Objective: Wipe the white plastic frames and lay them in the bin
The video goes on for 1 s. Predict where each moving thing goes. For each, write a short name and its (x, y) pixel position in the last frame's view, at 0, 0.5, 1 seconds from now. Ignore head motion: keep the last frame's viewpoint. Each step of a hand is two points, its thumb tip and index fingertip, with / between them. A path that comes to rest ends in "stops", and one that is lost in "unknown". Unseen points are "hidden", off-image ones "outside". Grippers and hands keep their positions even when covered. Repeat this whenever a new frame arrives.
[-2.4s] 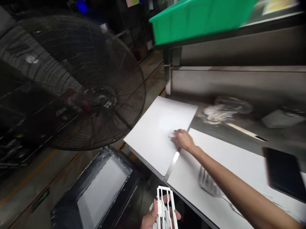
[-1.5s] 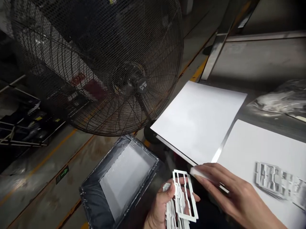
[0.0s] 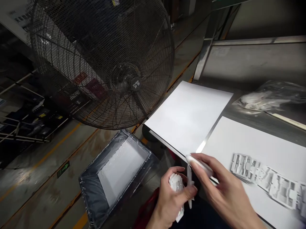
stack of white plastic frames: (179, 190) (194, 207) (198, 201)
small white wiping cloth: (197, 163) (195, 162) (210, 157)
left hand: (196, 188)/(186, 170) (199, 200)/(194, 194) (201, 198)/(191, 188)
right hand: (193, 168)/(191, 160) (197, 155)/(187, 155) (205, 159)/(200, 154)

